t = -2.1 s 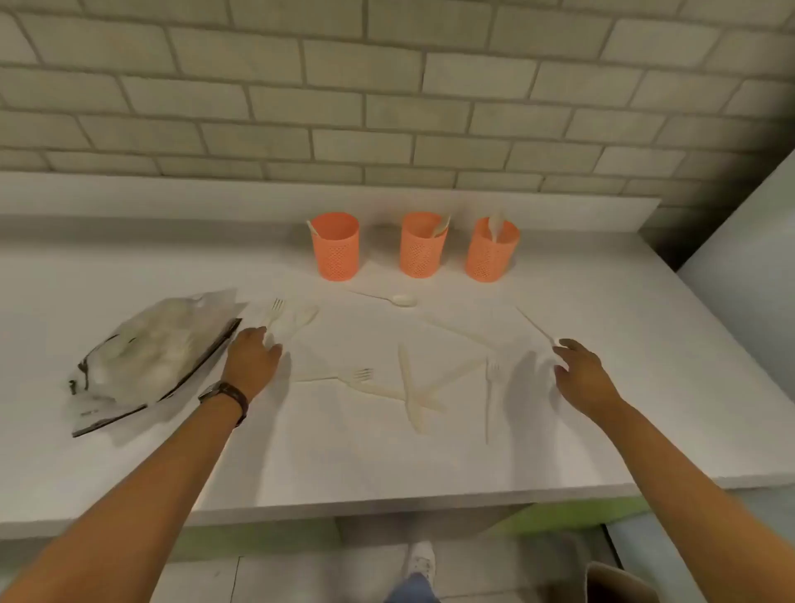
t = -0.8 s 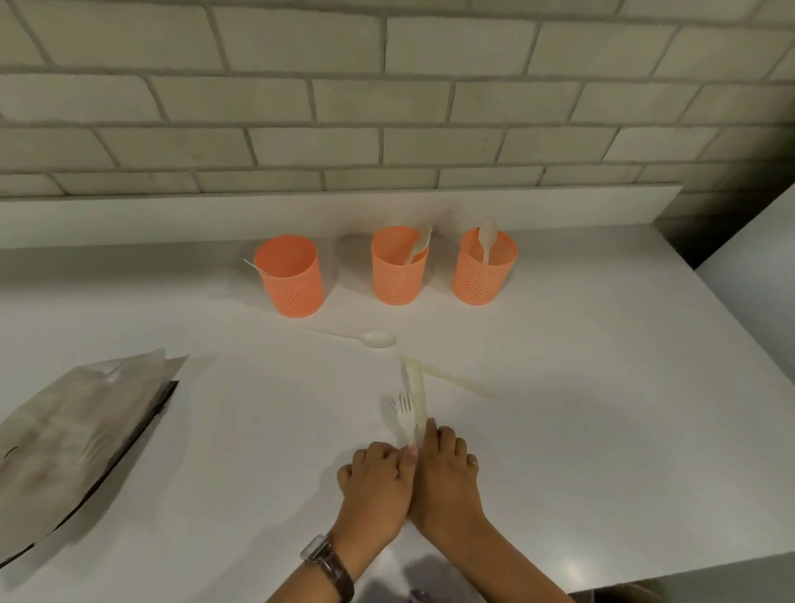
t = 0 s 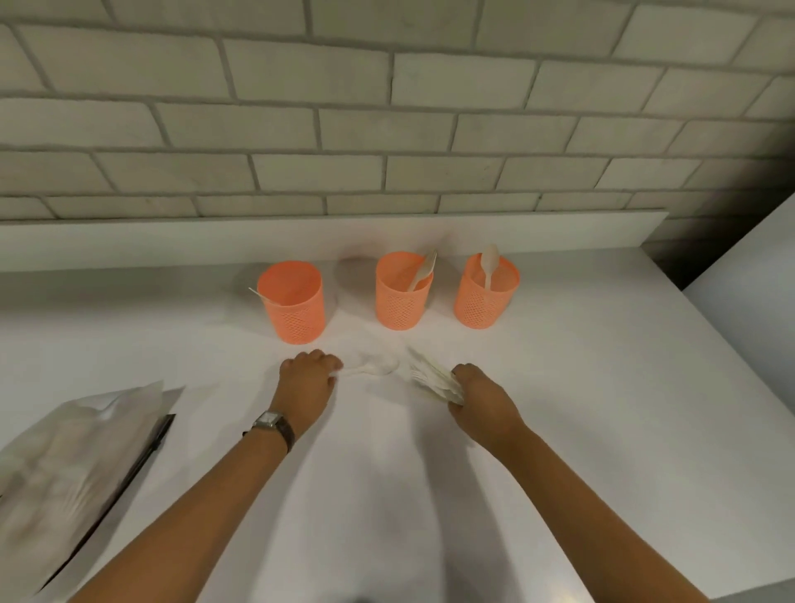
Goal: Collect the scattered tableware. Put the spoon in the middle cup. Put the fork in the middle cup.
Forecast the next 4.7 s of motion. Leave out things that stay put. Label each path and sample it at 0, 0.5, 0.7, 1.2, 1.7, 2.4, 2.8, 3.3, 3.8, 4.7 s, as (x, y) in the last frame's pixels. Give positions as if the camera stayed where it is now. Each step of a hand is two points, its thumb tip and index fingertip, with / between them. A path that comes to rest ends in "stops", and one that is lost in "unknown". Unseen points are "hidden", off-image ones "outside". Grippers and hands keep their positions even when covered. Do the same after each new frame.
bunch of white plastic cutlery: (447, 387) (448, 418) (434, 386) (459, 334) (426, 331) (431, 385) (479, 387) (594, 345) (574, 338) (509, 346)
white plastic spoon: (358, 368) (340, 397) (411, 356) (456, 297) (385, 328) (405, 366) (399, 324) (494, 255) (493, 270) (493, 270)
left hand: (328, 374)/(337, 363) (341, 423)/(336, 405) (388, 399)/(388, 378) (334, 381)/(359, 361) (377, 364)/(382, 354) (410, 364)/(416, 368) (406, 325)/(402, 323) (496, 244)/(489, 248) (563, 301)/(565, 293) (412, 252)/(418, 252)
right hand: (454, 398)/(455, 384) (424, 405)/(427, 405) (404, 359)/(401, 378) (448, 286)/(442, 294) (360, 355)/(369, 361) (381, 404)/(385, 413) (440, 379)/(439, 394) (563, 335)/(549, 332) (535, 338)/(520, 328) (480, 333)/(482, 357)

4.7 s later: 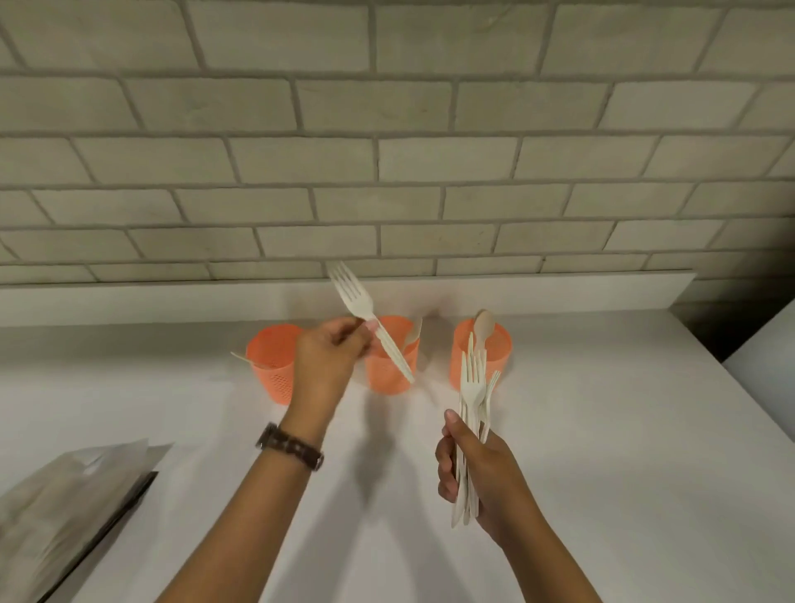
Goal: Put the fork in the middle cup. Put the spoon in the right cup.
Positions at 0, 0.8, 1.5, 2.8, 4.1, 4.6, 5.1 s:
bunch of white plastic cutlery: (472, 429) (442, 423) (468, 426) (442, 463) (496, 452) (559, 444) (507, 426)
white plastic fork: (371, 322) (389, 334) stops
white plastic fork: (472, 416) (438, 416) (358, 331) (395, 335) stops
white plastic spoon: hidden hidden hidden hidden (505, 415) (492, 310) (490, 341)
left hand: (373, 326)/(377, 326) (447, 426)/(436, 425) (355, 316)/(357, 311) (414, 475)/(433, 482) (520, 411)/(520, 412) (479, 317)/(491, 318) (479, 396)/(471, 407)
right hand: (441, 412)/(443, 440) (409, 465)/(397, 431) (448, 409)/(442, 435) (421, 437)/(388, 448) (475, 427)/(465, 437) (533, 430)/(526, 450) (487, 417)/(466, 428)

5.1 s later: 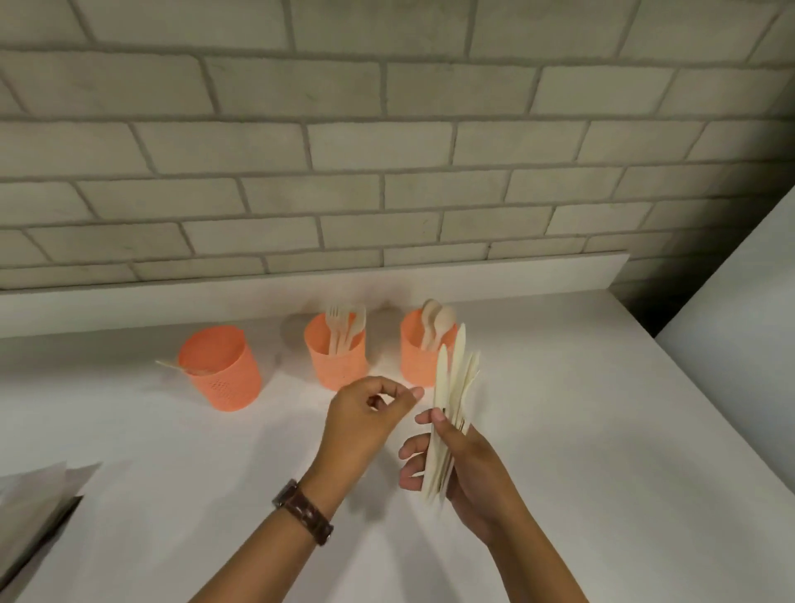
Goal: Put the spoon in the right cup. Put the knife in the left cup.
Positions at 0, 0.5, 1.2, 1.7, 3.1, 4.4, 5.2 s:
bunch of white plastic cutlery: (450, 416) (300, 447) (259, 486) (299, 465) (346, 441) (311, 488) hidden
white plastic knife: hidden (282, 429) (211, 433) (153, 419) hidden (158, 371) hidden
white plastic knife: hidden hidden (165, 497) (206, 473) (151, 327) (179, 365) hidden
white plastic knife: hidden hidden hidden hidden hidden (294, 460) (213, 321)
white plastic fork: hidden hidden (276, 456) (310, 440) (359, 424) (318, 455) (351, 454)
left hand: (421, 389)/(413, 401) (281, 453)/(300, 451) (226, 452)/(254, 448) (146, 414)/(158, 389) (133, 319)/(163, 306) (272, 426)/(296, 417) (208, 331)/(200, 333)
right hand: (429, 409)/(409, 422) (286, 439)/(261, 480) (217, 501)/(190, 495) (262, 456)/(229, 476) (315, 431)/(287, 439) (285, 442)/(231, 468) (337, 435)/(339, 453)

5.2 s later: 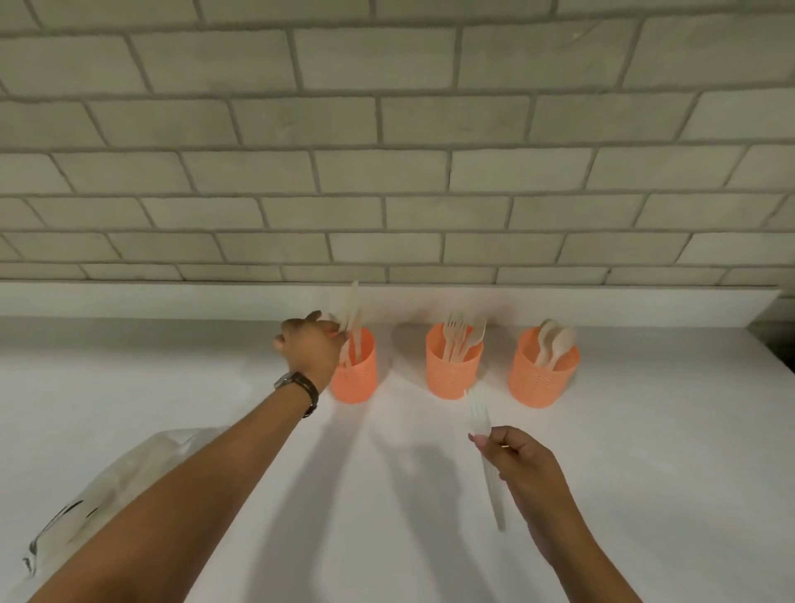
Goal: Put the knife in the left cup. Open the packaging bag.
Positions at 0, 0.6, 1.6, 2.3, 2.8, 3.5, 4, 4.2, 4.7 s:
white plastic knife: (350, 321) (363, 343) stops
white plastic fork: (487, 456) (475, 326) (432, 345) (432, 345) (432, 345) hidden hidden hidden hidden
translucent zip packaging bag: (106, 491) (106, 491) (87, 529) outside outside outside outside outside outside
left hand: (346, 329)/(337, 330) (331, 338)/(314, 326) (155, 595)/(175, 548) (27, 508)/(29, 507) (16, 503)/(48, 490) outside outside outside outside
right hand: (474, 436)/(476, 452) (478, 316)/(484, 336) (324, 528)/(306, 525) (172, 496)/(180, 444) (80, 497)/(52, 500) (56, 560)/(62, 550) (87, 539)/(35, 543) (49, 480)/(20, 471) outside

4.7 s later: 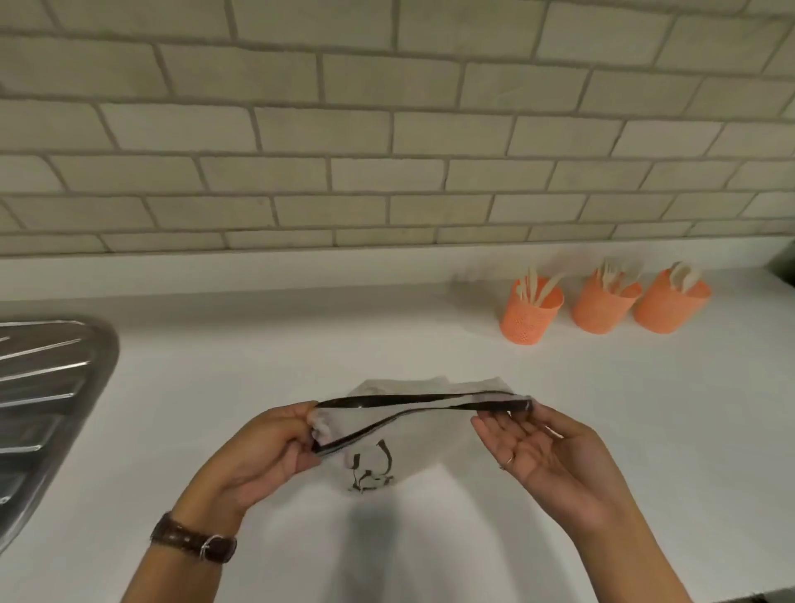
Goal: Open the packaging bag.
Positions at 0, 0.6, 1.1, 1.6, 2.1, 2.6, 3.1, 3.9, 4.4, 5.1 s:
translucent zip packaging bag: (410, 429) (411, 430) (411, 434) (426, 431) (422, 442) (412, 438) (404, 440) (403, 449) (402, 460) (399, 465)
left hand: (317, 447)/(350, 421) (363, 434)/(333, 380) (312, 456)/(323, 447) (333, 423)/(353, 415) (341, 422)/(384, 450) (333, 414)/(344, 418) (352, 468)/(329, 435) (341, 427)/(364, 424) (321, 472)/(298, 446) (328, 475)/(341, 433)
right hand: (531, 425)/(508, 398) (491, 439)/(510, 417) (503, 447)/(483, 435) (515, 413)/(499, 414) (501, 409)/(472, 399) (497, 430)/(500, 432) (499, 424)/(499, 424) (493, 421)/(476, 418) (480, 436)/(497, 409) (467, 448)/(448, 439)

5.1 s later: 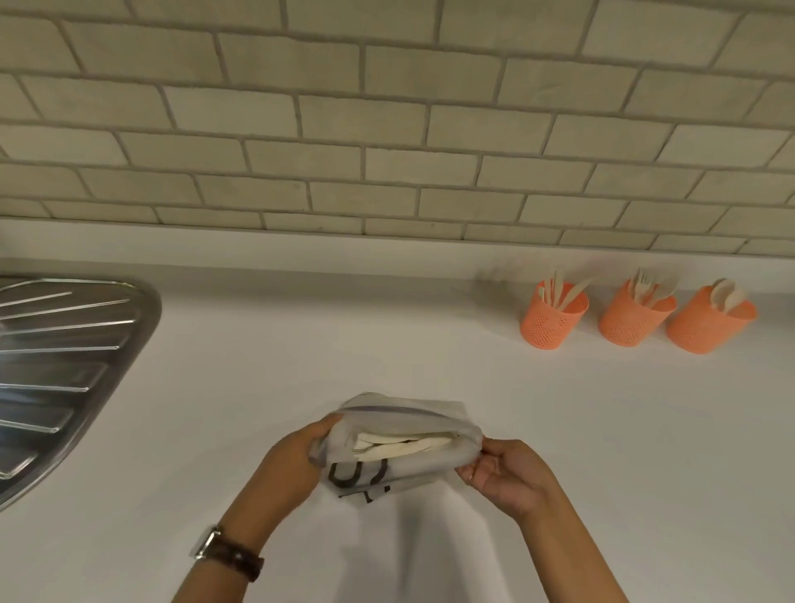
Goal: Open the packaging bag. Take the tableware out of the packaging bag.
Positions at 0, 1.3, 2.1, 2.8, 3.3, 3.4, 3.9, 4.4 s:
translucent zip packaging bag: (397, 445) (396, 374) (403, 405) (397, 399) (401, 412) stops
thick handful of white plastic cutlery: hidden hidden (396, 406) (413, 390) (564, 419) (563, 461) (616, 498) outside
left hand: (330, 446)/(347, 409) (327, 393)/(335, 343) (370, 442)/(357, 369) (350, 439)/(355, 368) (404, 398)/(409, 397) (427, 408)/(432, 407) (520, 470)/(533, 476) outside
right hand: (467, 438)/(449, 427) (483, 384)/(450, 316) (412, 430)/(397, 376) (409, 405)/(420, 403) (518, 416)/(519, 429) (525, 457)/(536, 478) (579, 491)/(579, 494) outside

